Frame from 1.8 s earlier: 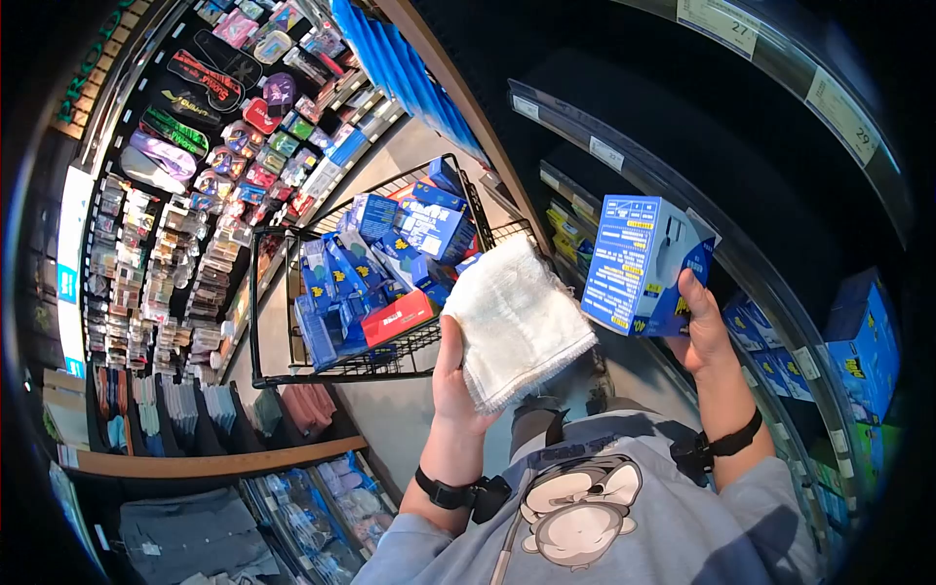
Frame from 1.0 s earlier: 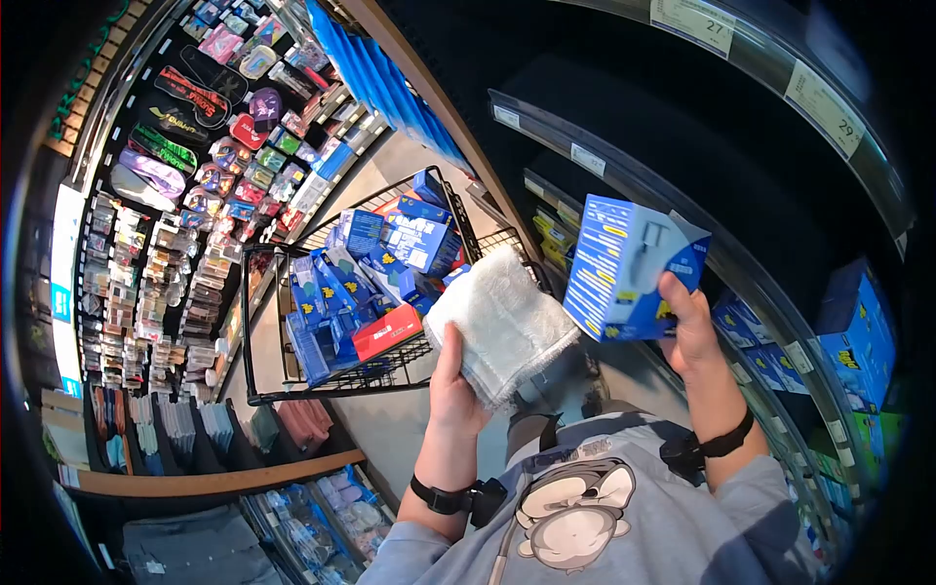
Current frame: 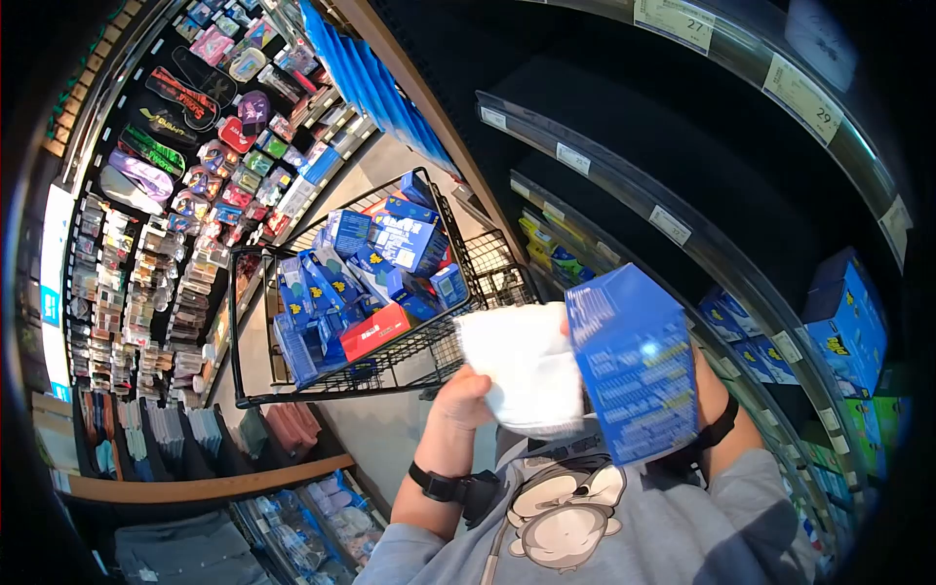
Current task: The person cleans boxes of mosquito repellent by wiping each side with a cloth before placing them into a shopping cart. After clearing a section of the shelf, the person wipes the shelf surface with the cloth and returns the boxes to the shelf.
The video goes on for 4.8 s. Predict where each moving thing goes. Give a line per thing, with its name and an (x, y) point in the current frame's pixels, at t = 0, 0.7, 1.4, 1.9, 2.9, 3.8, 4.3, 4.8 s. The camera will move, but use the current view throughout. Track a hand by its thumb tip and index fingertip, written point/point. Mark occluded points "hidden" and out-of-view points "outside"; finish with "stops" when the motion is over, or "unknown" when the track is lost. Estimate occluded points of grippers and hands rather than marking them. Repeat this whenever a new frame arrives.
white folded cloth: (524, 366) (469, 330) (455, 321) (478, 299) (428, 342) (278, 344) (238, 343) (232, 314)
blue mosquito repellent box: (633, 363) (548, 308) (565, 305) (575, 283) (458, 264) (232, 251) (251, 265) (240, 253)
left hand: (483, 381)/(521, 335) (519, 349)/(491, 312) (452, 323)/(464, 309) (482, 319)/(488, 301) (401, 336)/(426, 322) unknown
right hand: (654, 333)/(604, 324) (561, 322)/(582, 272) (576, 365)/(578, 269) (573, 334)/(607, 255) (484, 312)/(528, 230) (260, 258)/(259, 214) (275, 261)/(257, 245) (261, 261)/(259, 249)

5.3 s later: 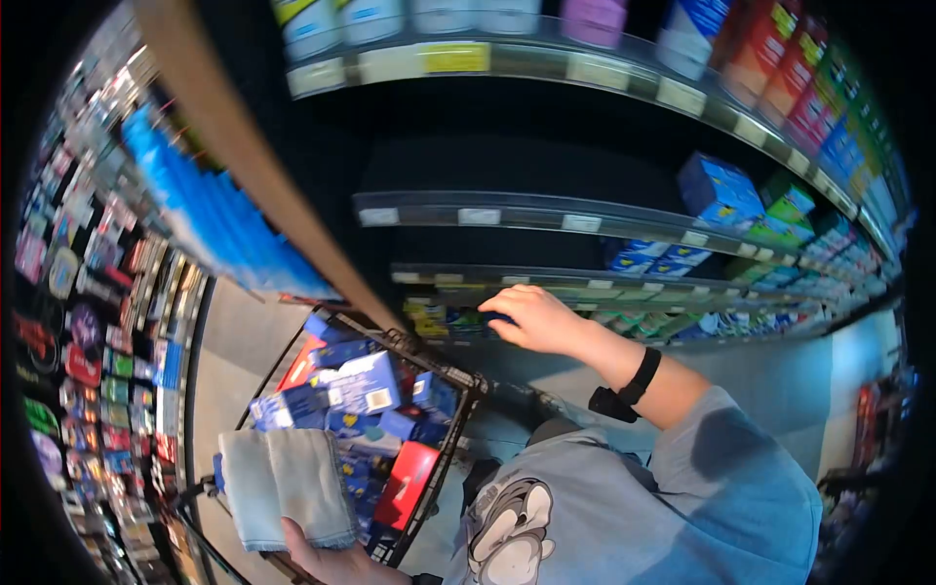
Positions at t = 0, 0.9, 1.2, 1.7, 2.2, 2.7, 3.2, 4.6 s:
white folded cloth: (287, 487) (621, 323) (633, 319) (681, 289) (651, 307) (661, 294) (673, 301) (642, 337)
blue Raid box marked 112: hidden (696, 261) (696, 259) (689, 300) (681, 299) (682, 284) (656, 268) (673, 287)
left hand: (272, 520)/(270, 492) (627, 325)/(602, 320) (640, 320)/(617, 314) (686, 315)/(683, 281) (656, 347)/(663, 294) (668, 321)/(663, 284) (676, 334)/(686, 296) (597, 314)/(625, 296)
right hand: (495, 326)/(486, 309) (693, 261)/(704, 243) (701, 268)/(708, 249) (692, 317)/(684, 286) (680, 325)/(677, 282) (693, 274)/(667, 266) (689, 251)/(663, 267) (695, 313)/(681, 258)

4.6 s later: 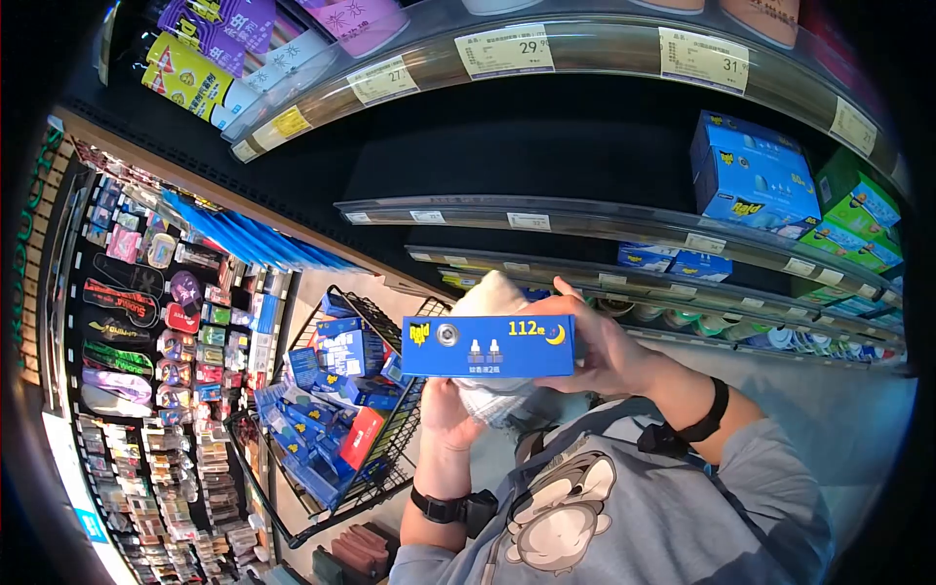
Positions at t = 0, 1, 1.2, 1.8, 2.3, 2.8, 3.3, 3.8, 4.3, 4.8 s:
white folded cloth: (497, 383) (430, 348) (418, 332) (435, 326) (415, 328) (387, 344) (469, 334) (460, 364) (325, 483) (292, 507)
blue Raid box marked 112: (488, 347) (504, 327) (516, 312) (522, 333) (498, 341) (530, 327) (543, 331) (517, 325) (359, 379) (277, 368)
left hand: (434, 349)/(483, 333) (484, 370)/(462, 329) (423, 352)/(417, 336) (458, 348)/(445, 322) (427, 361)/(447, 339) (398, 355)/(390, 339) (490, 360)/(466, 313) (471, 405)/(456, 348) (337, 489)/(322, 467) (299, 513)/(293, 506)
right hand: (542, 384)/(523, 307) (536, 390)/(536, 289) (539, 354)/(547, 292) (563, 351)/(549, 302) (561, 387)/(542, 284) (568, 385)/(570, 257) (564, 389)/(572, 266) (498, 394)/(478, 292) (347, 419)/(307, 355) (259, 397)/(241, 365)

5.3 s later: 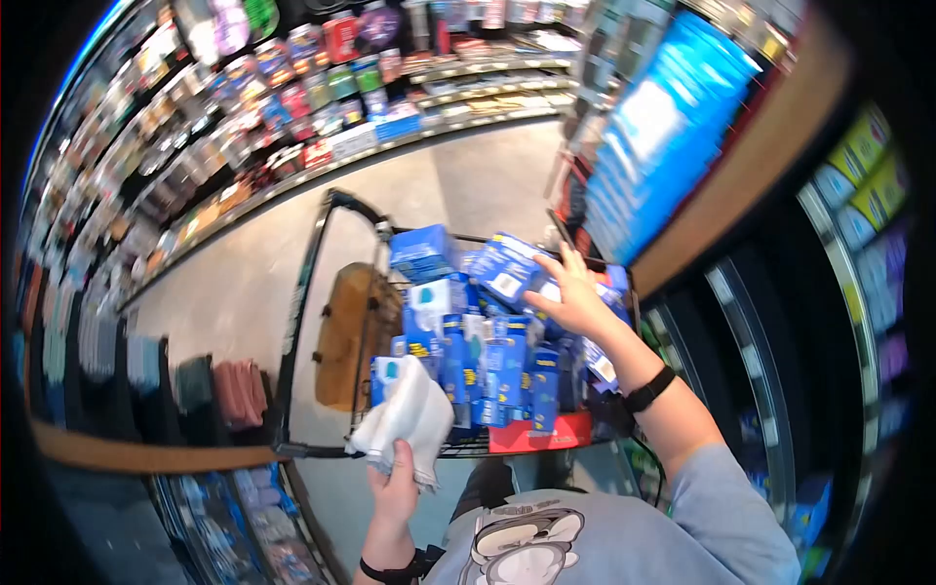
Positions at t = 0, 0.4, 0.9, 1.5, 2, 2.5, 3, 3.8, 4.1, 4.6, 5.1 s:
white folded cloth: (405, 420) (603, 439) (727, 513) (733, 511) (722, 536) (746, 512) (755, 540) (760, 551) (745, 524) (775, 536) (768, 548)
blue Raid box marked 40: (740, 483) (740, 483) (740, 483) (736, 485) (721, 506) (717, 513) (716, 534) (734, 539) (745, 528) (745, 535) (763, 524)
left hand: (399, 441)/(389, 413) (593, 460)/(578, 424) (727, 504)/(749, 486) (733, 512)/(746, 487) (719, 538)/(737, 509) (741, 531)/(739, 513) (736, 557)/(758, 542) (740, 567)/(768, 550) (745, 531)/(746, 515) (771, 559)/(773, 524) (744, 574)/(771, 553)
right hand: (527, 299)/(538, 257) (707, 428)/(712, 408) (741, 521)/(754, 516) (749, 515)/(760, 509) (746, 534)/(749, 518) (730, 556)/(761, 525) (725, 571)/(759, 540) (740, 571)/(771, 540) (766, 563)/(782, 536) (781, 568)/(789, 536) (795, 553)/(790, 529)

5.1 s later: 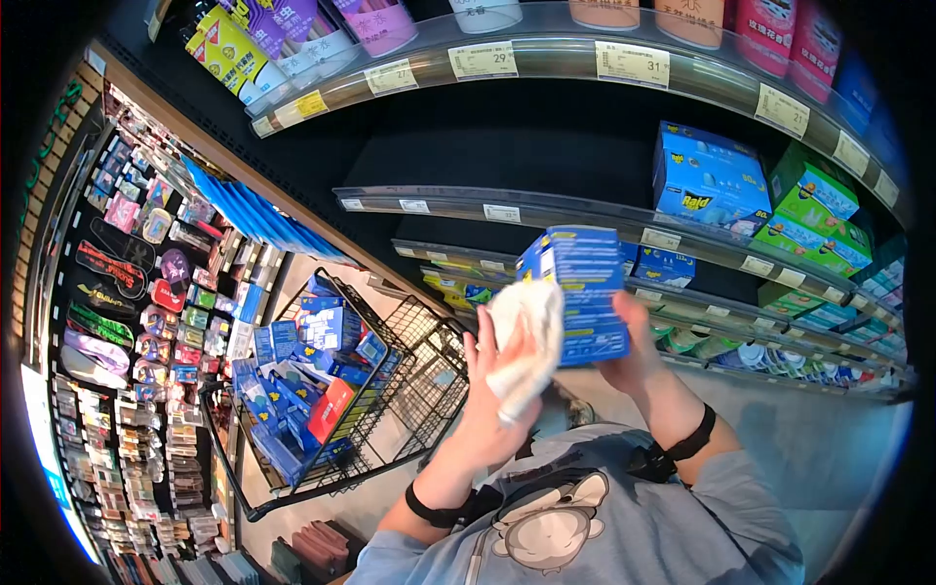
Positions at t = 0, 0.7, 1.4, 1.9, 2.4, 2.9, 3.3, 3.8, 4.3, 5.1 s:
white folded cloth: (525, 339) (500, 319) (477, 327) (446, 342) (523, 338) (503, 374) (463, 375) (481, 364) (459, 370) (489, 348)
blue Raid box marked 40: (576, 295) (576, 302) (540, 314) (535, 317) (541, 303) (568, 284) (535, 321) (516, 337) (524, 342) (547, 298)
left hand: (534, 397)/(548, 338) (515, 362)/(522, 319) (542, 377)/(481, 300) (481, 363)/(465, 322) (543, 387)/(540, 324) (469, 355)/(501, 343) (397, 354)/(452, 324) (557, 409)/(491, 336) (505, 388)/(482, 335) (504, 385)/(507, 335)
right hand: (618, 289)/(581, 269) (620, 286)/(568, 265) (555, 361)/(580, 269) (583, 341)/(604, 262) (560, 359)/(605, 263) (592, 344)/(658, 249) (554, 394)/(592, 282) (547, 383)/(559, 296) (550, 368)/(555, 288) (576, 299)/(577, 269)

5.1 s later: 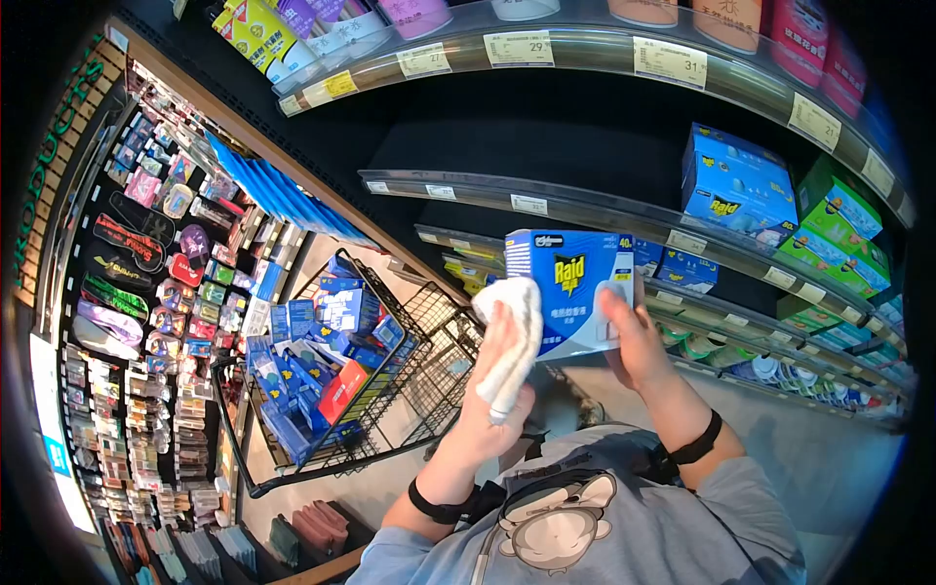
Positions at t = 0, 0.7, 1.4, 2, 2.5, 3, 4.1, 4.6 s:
white folded cloth: (510, 339) (399, 377) (292, 420) (251, 475) (243, 440) (408, 332) (605, 283) (561, 342)
blue Raid box marked 40: (572, 292) (453, 296) (300, 370) (230, 394) (218, 387) hidden hidden hidden
blue Raid box marked 40: (645, 256) (645, 256) (645, 256) (645, 256) (645, 256) (645, 256) (623, 259) (580, 288)
left hand: (523, 378)/(530, 327) (409, 393)/(410, 359) (268, 423)/(285, 399) (237, 491)/(248, 474) (226, 452)/(238, 432) (397, 335)/(405, 320) (603, 284)/(602, 272) (554, 350)/(545, 298)
right hand: (601, 295)/(603, 266) (477, 302)/(493, 281) (335, 396)/(320, 342) (230, 390)/(239, 360) (236, 392)/(232, 380) (476, 303)/(480, 292) (635, 288)/(655, 264) (592, 312)/(620, 266)

